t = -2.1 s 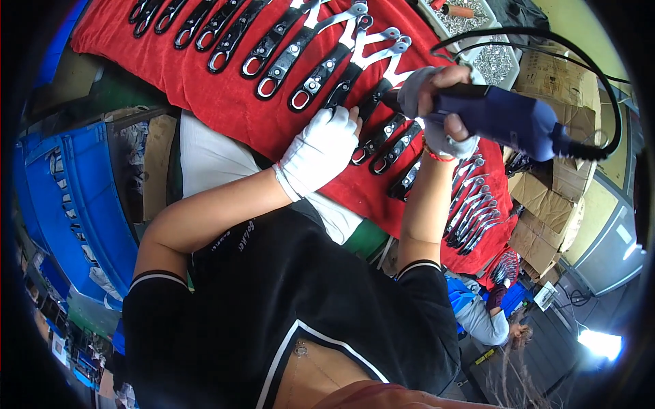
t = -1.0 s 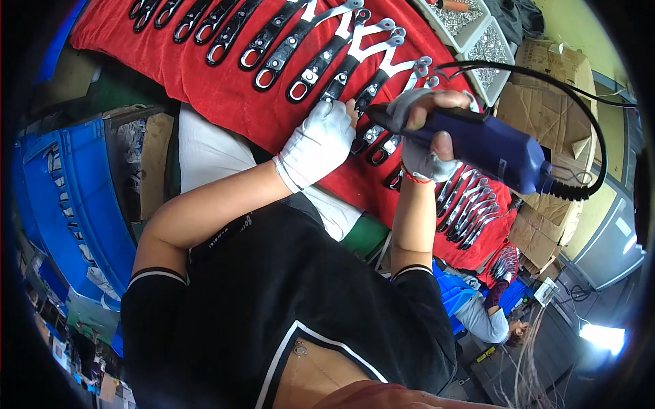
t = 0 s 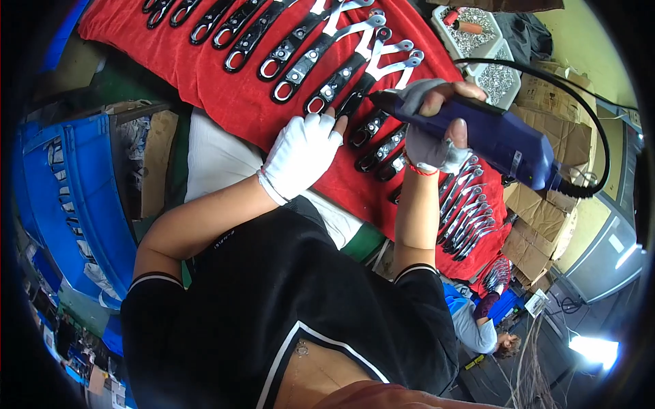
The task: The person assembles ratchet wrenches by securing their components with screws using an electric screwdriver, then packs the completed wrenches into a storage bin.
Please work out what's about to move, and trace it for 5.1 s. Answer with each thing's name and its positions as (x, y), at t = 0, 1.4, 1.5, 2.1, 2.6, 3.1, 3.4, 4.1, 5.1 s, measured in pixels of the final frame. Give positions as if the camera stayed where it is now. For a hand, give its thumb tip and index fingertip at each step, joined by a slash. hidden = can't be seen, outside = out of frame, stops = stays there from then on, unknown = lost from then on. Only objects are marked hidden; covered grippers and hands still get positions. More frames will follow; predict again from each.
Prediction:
purple electric screwdriver: (483, 133) (474, 134) (478, 132) (469, 157) (457, 155) (477, 103) (472, 91) (464, 96) (447, 112)
left hand: (326, 139)/(341, 116) (330, 139)/(338, 117) (331, 139)/(339, 116) (329, 134)/(336, 116) (330, 133)/(335, 116) (320, 119)/(332, 98) (316, 117)/(325, 96) (318, 121)/(325, 99) (323, 108)/(319, 96)
right hand: (459, 127)/(461, 79) (450, 131)/(455, 80) (451, 125)/(453, 77) (447, 156)/(449, 99) (418, 160)/(419, 107) (459, 98)/(459, 48) (454, 86)/(451, 40) (447, 100)/(447, 46) (431, 125)/(425, 60)

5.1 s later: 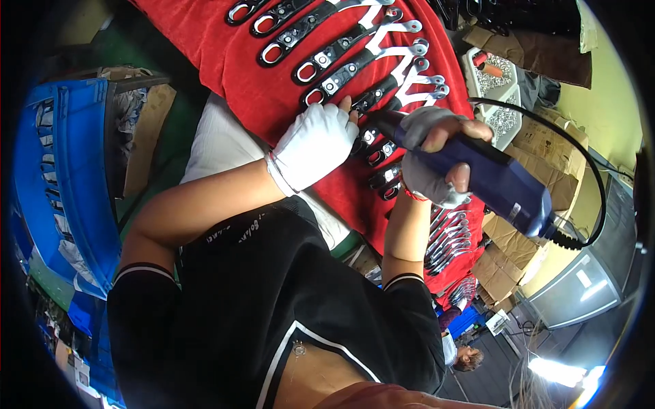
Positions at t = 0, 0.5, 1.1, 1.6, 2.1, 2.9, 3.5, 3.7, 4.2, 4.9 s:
purple electric screwdriver: (481, 171) (492, 153) (490, 112) (487, 132) (470, 130) (501, 91) (485, 85) (490, 90) (487, 81) (476, 87)
left hand: (345, 121)/(345, 108) (337, 126)/(343, 113) (315, 113)/(328, 90) (325, 107)/(324, 97) (324, 105)/(319, 101) (305, 91)/(318, 67) (307, 89)/(322, 65) (306, 89)/(321, 65) (307, 89)/(322, 65) (303, 88)/(316, 69)
right hand: (465, 178)/(474, 120) (488, 163)/(496, 103) (474, 111)/(475, 56) (470, 133)/(471, 67) (431, 128)/(430, 63) (479, 83)/(486, 35) (467, 78)/(475, 31) (477, 86)/(480, 36) (473, 74)/(475, 28) (445, 91)/(446, 26)

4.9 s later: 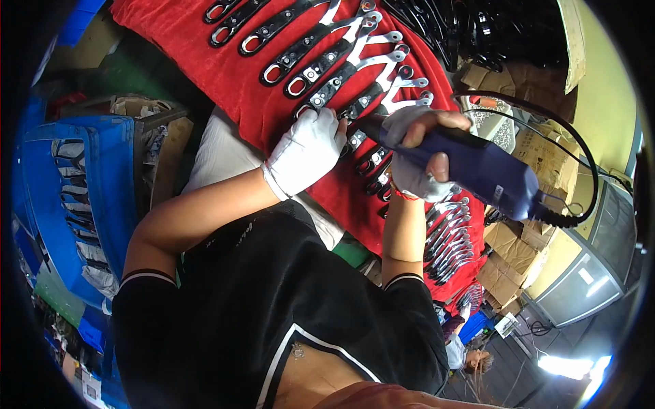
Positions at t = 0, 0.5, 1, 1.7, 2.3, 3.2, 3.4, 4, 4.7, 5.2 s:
purple electric screwdriver: (467, 164) (460, 160) (465, 110) (457, 90) (440, 118) (464, 64) (464, 65) (456, 65) (427, 71) (441, 24)
left hand: (328, 138)/(338, 121) (333, 136)/(337, 123) (305, 127)/(318, 102) (310, 120)/(316, 105) (313, 119)/(314, 110) (297, 98)/(309, 77) (298, 96)/(308, 76) (299, 102)/(306, 85) (307, 93)/(299, 94) (279, 87)/(291, 61)
right hand: (445, 168)/(449, 112) (429, 157)/(434, 108) (445, 107)/(450, 61) (419, 86)/(423, 44) (412, 116)/(405, 61) (437, 53)/(438, 13) (438, 54)/(437, 14) (430, 57)/(427, 18) (378, 75)/(377, 21) (413, 17)/outside

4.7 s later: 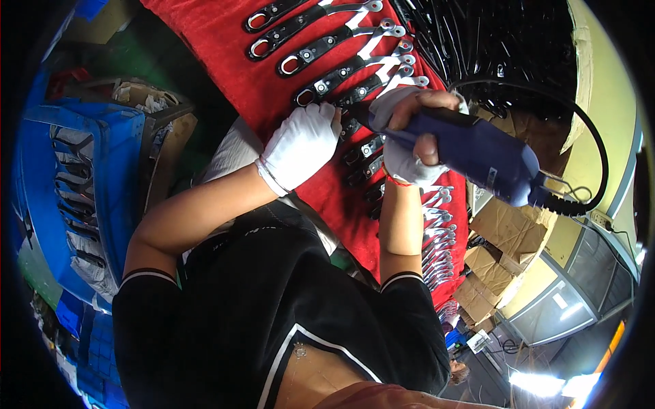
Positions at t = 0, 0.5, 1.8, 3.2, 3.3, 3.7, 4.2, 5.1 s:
purple electric screwdriver: (461, 147) (477, 99) (455, 117) (465, 44) (467, 40) (453, 21) (445, 44) (442, 2)
left hand: (330, 120)/(322, 120) (306, 111)/(321, 87) (308, 107)/(314, 91) (294, 82)/(303, 59) (294, 83)/(304, 59) (295, 84)/(303, 60) (299, 78)/(297, 65) (285, 77)/(297, 56)
right hand: (423, 145)/(427, 87) (458, 90)/(459, 46) (425, 119)/(425, 56) (440, 35)/(435, 0) (440, 32)/outside (424, 26)/outside (415, 44)/outside outside

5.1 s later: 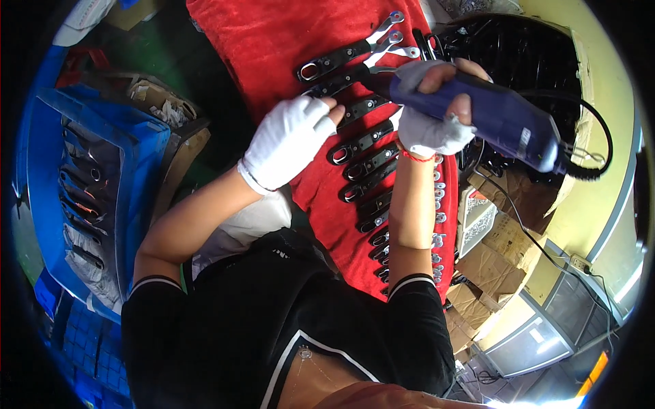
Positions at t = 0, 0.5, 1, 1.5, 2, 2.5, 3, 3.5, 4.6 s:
purple electric screwdriver: (485, 110) (477, 93) (467, 124) (457, 121) (456, 99) (484, 64) (481, 57) (474, 70) (482, 142)
left hand: (324, 127)/(339, 110) (311, 112)/(324, 91) (307, 110)/(321, 91) (308, 111)/(320, 93) (310, 112)/(319, 94) (310, 82)/(325, 62) (310, 82)/(326, 63) (308, 81)/(323, 64) (309, 74)/(317, 62)
right hand: (466, 106)/(464, 57) (445, 87)/(440, 39) (430, 120)/(431, 62) (421, 120)/(421, 59) (409, 99)/(405, 47) (458, 51)/(459, 18) (455, 45)/(451, 15) (437, 60)/(437, 17) (410, 111)/(440, 86)

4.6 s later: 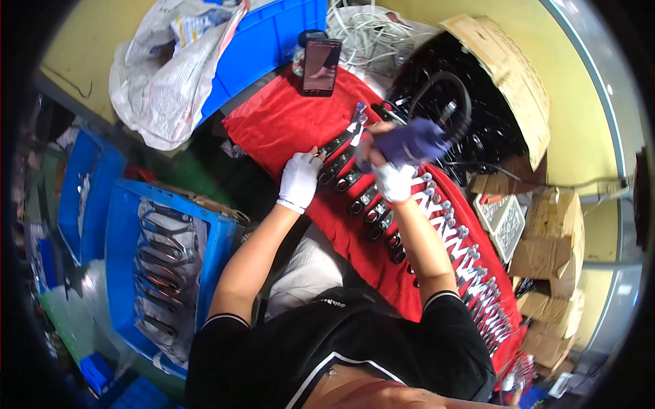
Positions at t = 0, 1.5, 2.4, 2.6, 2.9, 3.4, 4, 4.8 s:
purple electric screwdriver: (409, 145) (511, 218) stops
black-handled ratchet wrench: (338, 142) (342, 109) (355, 131) (355, 134) (348, 131) (198, 199) (166, 305) (201, 226)
black-handled ratchet wrench: (340, 163) (340, 163) (363, 143) (365, 147) (355, 148) (200, 241) (161, 321) hidden
pair of black-handled ratchet wrenches: (354, 176) (354, 176) (369, 184) (371, 178) (375, 175) (382, 157) (388, 155) (361, 198)
left hand: (318, 165)/(321, 155) (332, 122)/(332, 111) (348, 153)/(340, 136) (345, 144)/(341, 133) (338, 134)/(334, 135) (212, 236)/(203, 222) (165, 314)/(162, 304) (206, 233)/(199, 221)
right hand: (367, 155)/(374, 132) (478, 231)/(488, 223) (360, 158)/(371, 159) (358, 153)/(372, 150) (355, 158)/(368, 154) (366, 158)/(391, 152) (385, 158)/(398, 157) (370, 176)/(366, 177)

